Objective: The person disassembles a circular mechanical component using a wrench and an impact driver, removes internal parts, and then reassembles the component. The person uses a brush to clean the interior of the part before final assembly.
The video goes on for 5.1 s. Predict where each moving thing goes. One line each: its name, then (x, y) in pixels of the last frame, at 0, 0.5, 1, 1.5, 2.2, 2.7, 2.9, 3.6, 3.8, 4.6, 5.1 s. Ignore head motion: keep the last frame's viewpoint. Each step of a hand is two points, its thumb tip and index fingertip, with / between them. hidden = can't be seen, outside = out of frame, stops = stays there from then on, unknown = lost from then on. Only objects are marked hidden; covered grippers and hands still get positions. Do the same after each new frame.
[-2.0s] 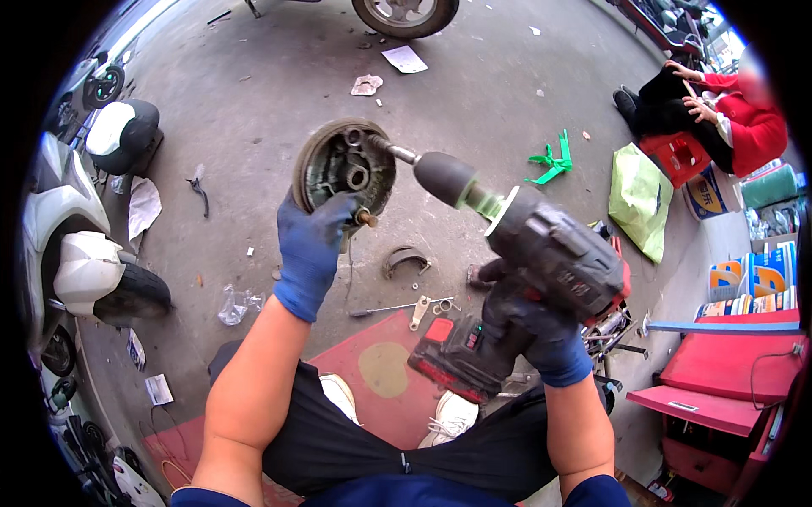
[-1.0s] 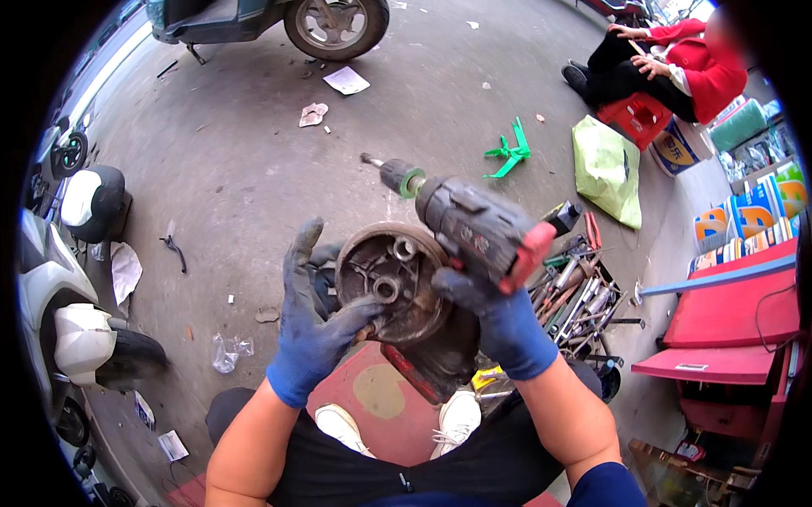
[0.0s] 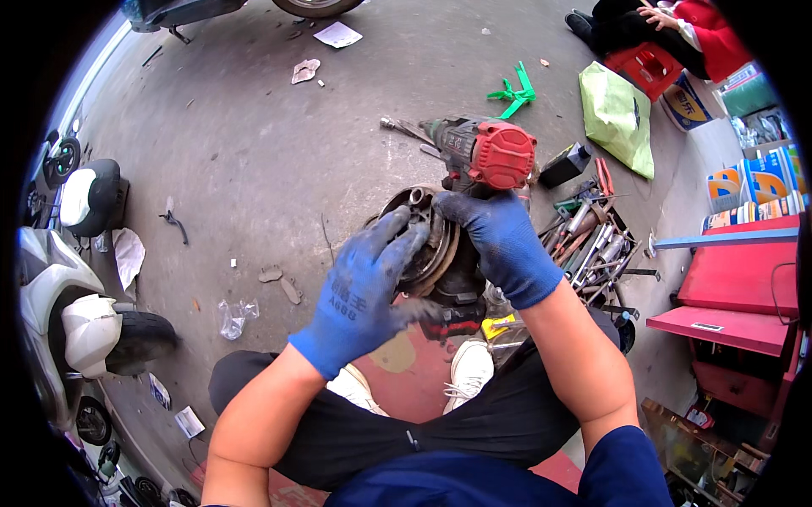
round metal drum brake backing plate: (416, 243) (328, 195) (292, 182) (293, 183) (297, 180) (300, 183) (288, 181) (283, 199) (282, 200) (277, 188) (271, 188)
black and red cordless impact driver: (480, 171) (486, 173) (479, 215) (461, 217) (453, 224) (453, 212) (462, 204) (478, 197) (475, 195) (373, 261) (348, 275)
left hand: (426, 304)/(426, 230) (287, 185)/(311, 172) (270, 197)/(270, 168) (282, 168)/(290, 159) (297, 183)/(289, 176) (307, 193)/(292, 186) (292, 183)/(284, 177) (272, 192)/(276, 179) (273, 188)/(277, 176) (271, 201)/(266, 175) (279, 182)/(271, 180)
right hand: (439, 199)/(440, 195) (459, 210)/(446, 189) (461, 271)/(450, 231) (444, 274)/(437, 231) (452, 277)/(425, 234) (449, 263)/(432, 235) (456, 263)/(440, 226) (485, 248)/(452, 218) (482, 247)/(449, 216) (371, 306)/(346, 260) (371, 308)/(380, 262)

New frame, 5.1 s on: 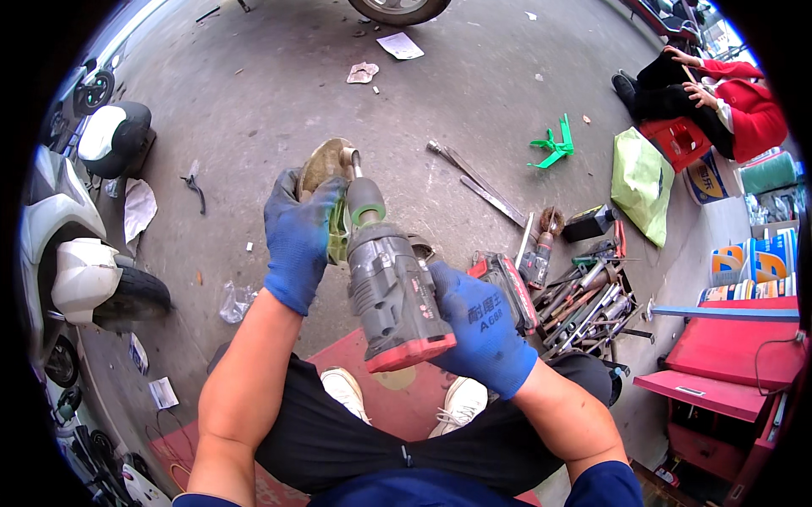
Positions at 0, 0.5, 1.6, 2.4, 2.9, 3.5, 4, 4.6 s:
round metal drum brake backing plate: (327, 184) (340, 193) (341, 185) (344, 170) (338, 180) (334, 197) (360, 195) (358, 227)
black and red cordless impact driver: (393, 292) (492, 251) (465, 276) (528, 238) (533, 242) (523, 240) (493, 241) (517, 250)
left hand: (338, 181)/(328, 176) (349, 198)/(340, 190) (326, 184)/(327, 165) (340, 183)/(334, 165) (319, 191)/(325, 172) (325, 207)/(325, 184) (351, 206)/(349, 191) (319, 244)/(318, 214)
right hand: (409, 327)/(429, 286) (482, 299)/(471, 259) (451, 312)/(446, 268) (521, 292)/(482, 252) (528, 297)/(497, 265) (525, 286)/(492, 256) (489, 277)/(479, 257) (485, 263)/(480, 244)

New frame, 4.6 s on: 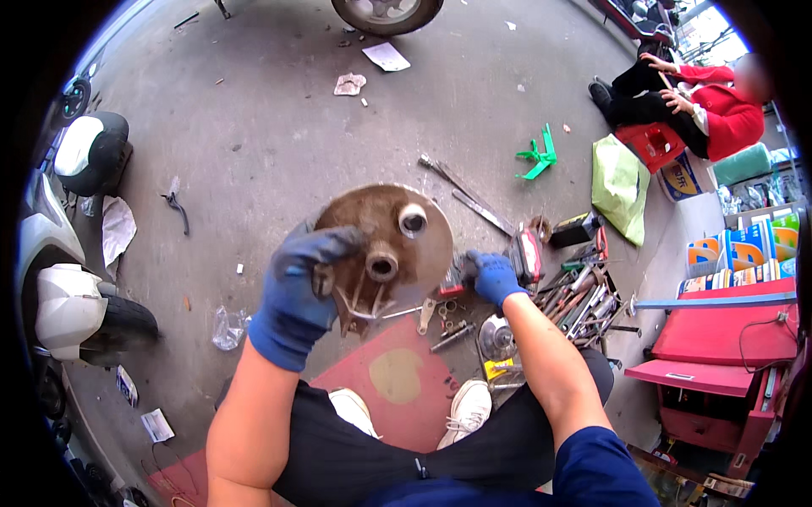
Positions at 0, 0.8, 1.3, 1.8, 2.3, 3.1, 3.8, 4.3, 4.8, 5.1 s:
round metal drum brake backing plate: (383, 253) (454, 303) (488, 281) (500, 310) (401, 207) (330, 177) (377, 169) (340, 173) (335, 192) (356, 194)
black and red cordless impact driver: (507, 260) (482, 264) stops
left hand: (342, 272)/(340, 241) (406, 310)/(422, 264) (479, 311)/(487, 279) (496, 292)/(491, 276) (376, 204)/(388, 186) (311, 174)/(353, 154) (354, 184)/(380, 171) (314, 179)/(326, 170) (308, 192)/(325, 179) (326, 196)/(347, 186)
right hand: (478, 274)/(471, 256) (531, 297)/(509, 271) (502, 297)/(505, 246) (520, 296)/(520, 255) (491, 260)/(490, 245) (506, 228)/(506, 217) (439, 286)/(427, 292) (565, 173)/(557, 172) (502, 158)/(501, 140) (428, 203)/(427, 178)

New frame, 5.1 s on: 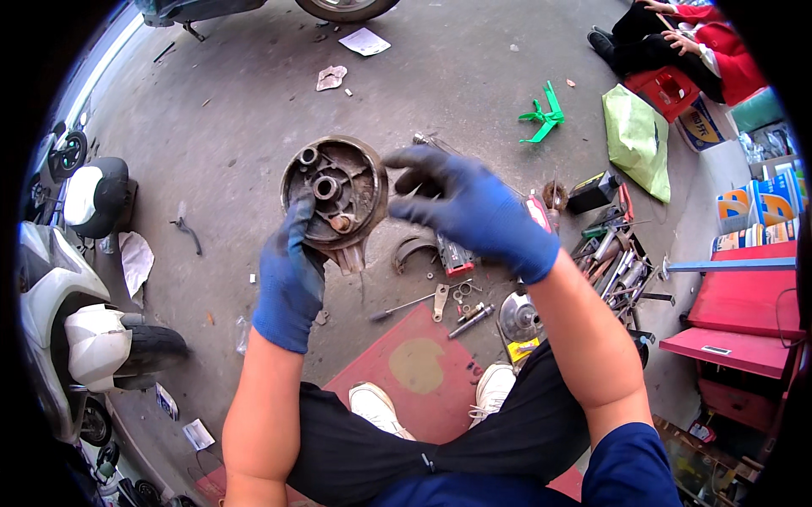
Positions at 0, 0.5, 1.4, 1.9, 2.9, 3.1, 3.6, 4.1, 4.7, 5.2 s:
round metal drum brake backing plate: (334, 193) (343, 191) (475, 157) (501, 161) (387, 194) (392, 192) (388, 195) (422, 236) (427, 226) (424, 222)
short metal brake cam shaft: (471, 312) (471, 312) (471, 312) (471, 312) hidden hidden (465, 287) (471, 218) (485, 223) (484, 228)
left hand: (301, 202)/(325, 185) (310, 199)/(332, 184) (330, 210)/(332, 204) (227, 188)/(203, 174) (371, 211)/(379, 188) (384, 237)/(387, 201) (373, 221)/(388, 206) (414, 241)/(420, 220) (422, 229)/(423, 214) (429, 229)/(427, 205)
right hand: (404, 191)/(402, 162) (491, 127)/(492, 109) (498, 150)/(501, 160) (513, 152)/(522, 147) (462, 324)/(462, 320) (467, 319)/(465, 315) (474, 303)/(476, 291) (490, 235)/(499, 226) (492, 247)/(507, 243) (501, 247)/(509, 240)

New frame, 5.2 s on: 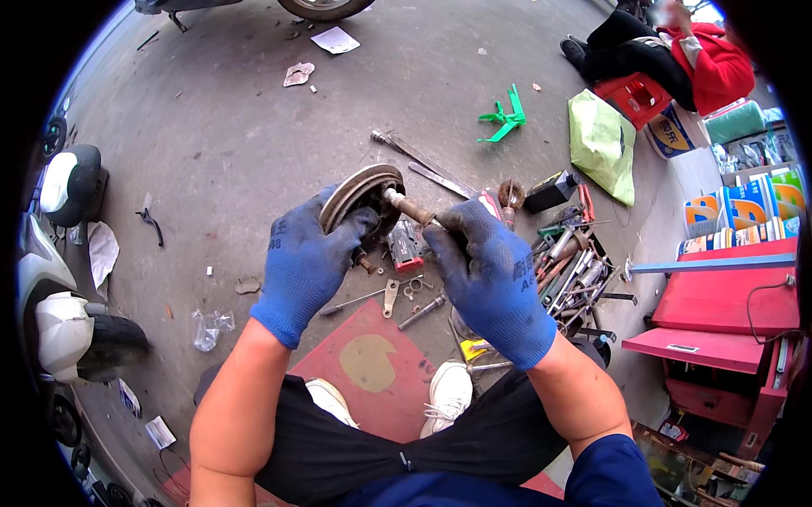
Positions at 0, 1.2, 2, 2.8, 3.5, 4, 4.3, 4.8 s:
round metal drum brake backing plate: (362, 209) (389, 222) (378, 218) (361, 211) (321, 174) (338, 217) (334, 248) (390, 278)
short metal brake cam shaft: (410, 208) (396, 188) (387, 184) (374, 175) (373, 181) (455, 341) (435, 339) (435, 339)
blue and black screwdriver: hidden hidden hidden hidden (595, 344) (595, 344) (595, 344) (620, 375)
left hand: (366, 215)/(366, 193) (379, 242)/(381, 196) (372, 241)/(370, 197) (342, 239)/(353, 192) (318, 170)/(320, 154) (297, 228)/(320, 218) (317, 259)/(328, 241) (377, 296)/(378, 268)
right hand: (435, 232)/(444, 226) (416, 225)/(425, 225) (423, 209)/(405, 241) (401, 242)/(401, 226) (392, 207)/(404, 205) (460, 355)/(468, 354) (534, 350)/(537, 350) (606, 367)/(607, 371)

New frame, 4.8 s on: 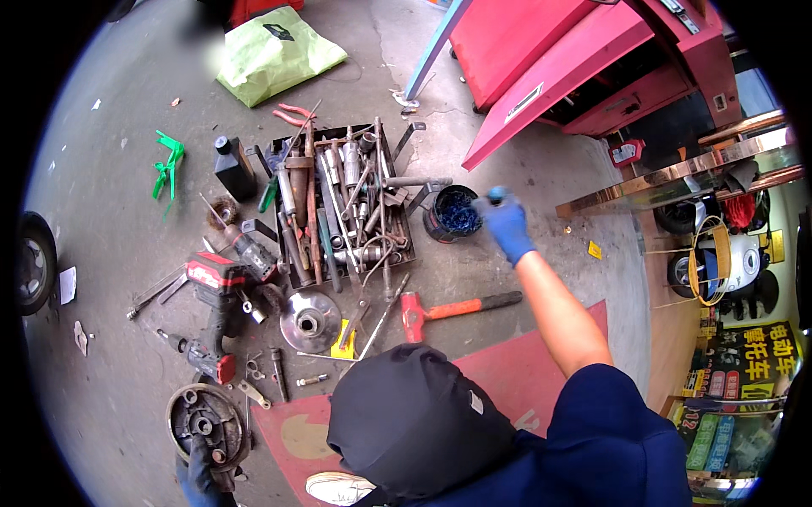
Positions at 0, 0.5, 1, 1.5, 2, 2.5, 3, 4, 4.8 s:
round metal drum brake backing plate: (206, 426) (197, 423) (200, 420) (190, 400) (163, 423) (154, 435) (145, 437) (140, 464) (142, 464)
blue and black screwdriver: (495, 198) (505, 197) (507, 207) (347, 198) hidden hidden hidden hidden hidden
left hand: (210, 451)/(197, 427) (215, 459)/(185, 430) (202, 449)/(187, 427) (188, 423)/(190, 406) (170, 448)/(164, 421) (159, 459)/(153, 437) (153, 462)/(149, 445) (144, 461)/(126, 425) (147, 460)/(156, 415)
right hand: (480, 201)/(486, 201) (513, 189)/(512, 192) (529, 195)/(522, 201) (470, 144)/(420, 138) (160, 440)/(109, 401) (164, 467)/(115, 451) (173, 476)/(118, 474) (83, 383)/(71, 300) (141, 474)/(90, 440)

